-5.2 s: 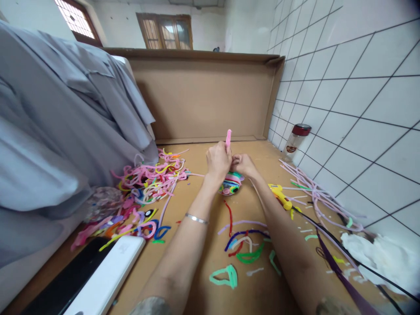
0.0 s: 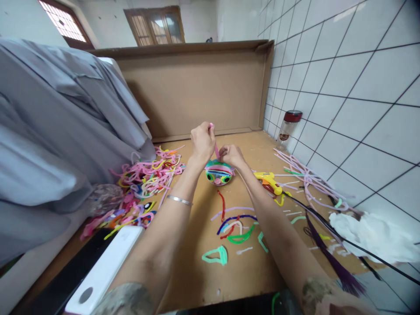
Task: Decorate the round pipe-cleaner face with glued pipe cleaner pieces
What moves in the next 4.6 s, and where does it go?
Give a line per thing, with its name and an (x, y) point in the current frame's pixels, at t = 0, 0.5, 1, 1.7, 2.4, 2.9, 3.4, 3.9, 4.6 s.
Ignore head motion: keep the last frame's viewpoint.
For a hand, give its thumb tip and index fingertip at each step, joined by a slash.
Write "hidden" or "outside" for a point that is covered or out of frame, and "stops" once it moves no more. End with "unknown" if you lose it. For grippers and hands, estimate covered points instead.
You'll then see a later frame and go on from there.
left hand: (212, 125)/(213, 133) (210, 123)/(212, 133) (221, 167)/(219, 154) (211, 161)/(212, 154) (216, 158)/(217, 159) (215, 158)/(217, 158) (216, 159)/(217, 159) (215, 159)/(216, 159) (217, 162)/(215, 161)

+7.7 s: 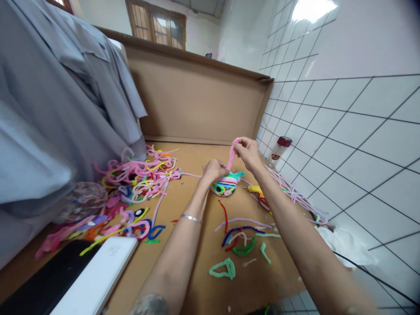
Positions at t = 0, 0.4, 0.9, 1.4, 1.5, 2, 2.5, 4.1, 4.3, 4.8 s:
right hand: (236, 147)/(234, 147) (234, 143)/(234, 144) (234, 141)/(237, 143) (236, 141)/(238, 140) (236, 141)/(238, 140) (233, 142)/(236, 139) (232, 144)/(232, 142) (230, 164)/(233, 169) (231, 165)/(231, 170) (235, 153)/(233, 162)

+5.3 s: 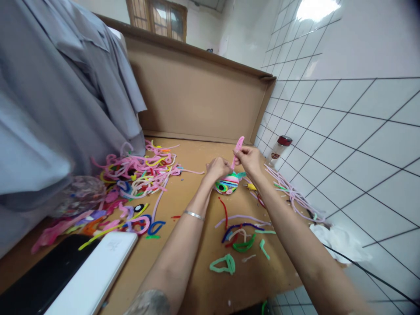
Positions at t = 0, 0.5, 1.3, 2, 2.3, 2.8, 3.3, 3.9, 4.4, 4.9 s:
right hand: (231, 147)/(235, 156) (236, 149)/(235, 151) (236, 139)/(238, 150) (239, 139)/(239, 154) (240, 135)/(237, 152) (239, 135)/(238, 152) (240, 137)/(236, 152) (239, 136)/(239, 136) (237, 134)/(233, 145) (238, 130)/(234, 146)

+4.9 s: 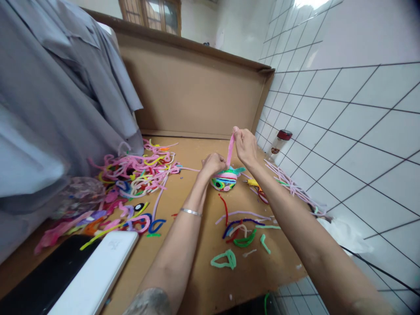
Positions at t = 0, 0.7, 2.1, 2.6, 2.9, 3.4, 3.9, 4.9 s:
left hand: (227, 168)/(226, 168) (230, 169)/(221, 168) (230, 165)/(226, 165) (231, 165)/(226, 165) (229, 164)/(223, 165) (229, 163)/(224, 165) (233, 162)/(226, 164) (230, 160)/(223, 165)
right hand: (235, 125)/(233, 141) (232, 157)/(228, 159) (228, 166)/(226, 167) (227, 165)/(225, 167) stops

